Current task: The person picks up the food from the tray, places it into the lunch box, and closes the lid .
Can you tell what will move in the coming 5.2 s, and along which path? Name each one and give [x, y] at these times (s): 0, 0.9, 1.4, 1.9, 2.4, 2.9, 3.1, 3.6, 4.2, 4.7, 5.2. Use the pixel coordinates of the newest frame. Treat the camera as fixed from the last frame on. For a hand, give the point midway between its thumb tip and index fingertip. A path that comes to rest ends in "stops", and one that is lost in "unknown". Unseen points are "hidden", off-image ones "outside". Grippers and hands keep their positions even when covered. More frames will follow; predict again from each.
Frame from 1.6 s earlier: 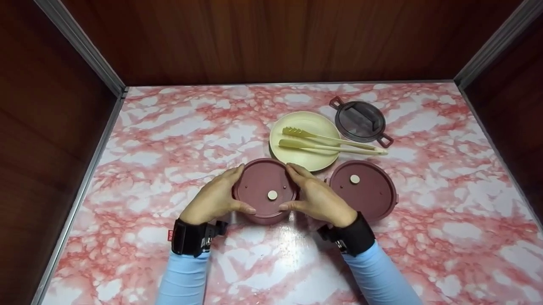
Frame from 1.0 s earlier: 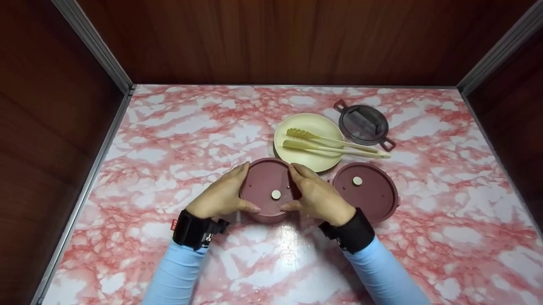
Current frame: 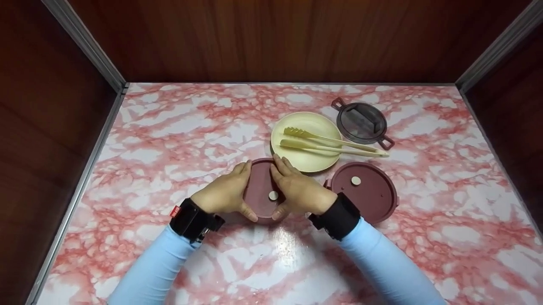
round maroon lunch box tier with white valve: [266, 191] [266, 190] [266, 190] [267, 191] [268, 189] [297, 175] [321, 168] [365, 175] [375, 183] stops
left hand: [258, 185] [256, 184] [253, 181] [252, 181] [254, 178] [270, 164] [292, 158] [338, 161] [351, 169] [351, 172] [346, 169]
right hand: [277, 188] [288, 184] [297, 176] [289, 187] [291, 189] [324, 177] [348, 170] [389, 175] [398, 185] [403, 186] [411, 172]

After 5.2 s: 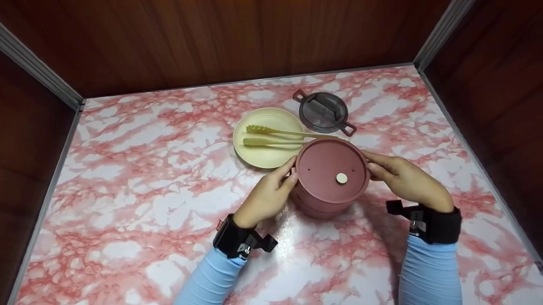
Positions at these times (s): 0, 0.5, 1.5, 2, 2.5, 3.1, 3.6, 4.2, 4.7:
left hand: [301, 161] [301, 160] [301, 161] [300, 164] [294, 168] [288, 172] [293, 174] stops
right hand: [364, 156] [360, 178] [360, 181] [364, 179] [369, 175] [372, 184] [365, 185] [366, 186] [361, 191]

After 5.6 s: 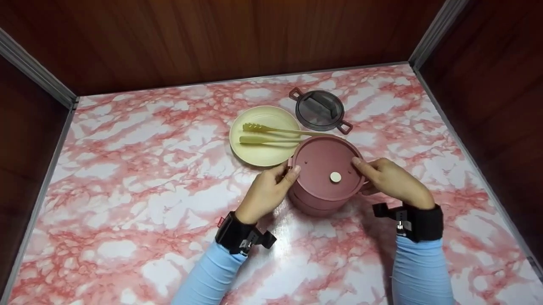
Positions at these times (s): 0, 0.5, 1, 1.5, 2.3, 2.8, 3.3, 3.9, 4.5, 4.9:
round maroon lunch box tier with white valve: [327, 172] [327, 172] [327, 173] [326, 173] [321, 174] [316, 174] [315, 174] [315, 173] [315, 175] [315, 178]
smoky transparent lid with handle and clasps: [320, 110] [320, 110] [320, 110] [320, 110] [320, 110] [320, 110] [319, 110] [330, 92] [352, 120] [327, 156]
left hand: [302, 161] [304, 165] [303, 172] [306, 167] [297, 159] [294, 161] [290, 158] stops
right hand: [356, 168] [354, 169] [354, 166] [355, 165] [348, 161] [347, 152] [331, 102] [335, 81] [362, 103] [334, 141]

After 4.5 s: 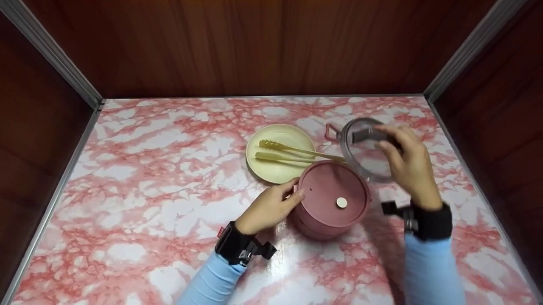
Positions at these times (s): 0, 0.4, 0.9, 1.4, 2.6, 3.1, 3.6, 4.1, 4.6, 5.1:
smoky transparent lid with handle and clasps: [372, 148] [347, 181] [338, 189] stops
left hand: [308, 179] [307, 179] [304, 186] [293, 177] [292, 173] [302, 179] [305, 180] [311, 180] stops
right hand: [382, 133] [354, 167] [338, 175] [334, 178] [335, 177] [376, 175] [365, 182] [356, 185] [355, 180] [356, 180]

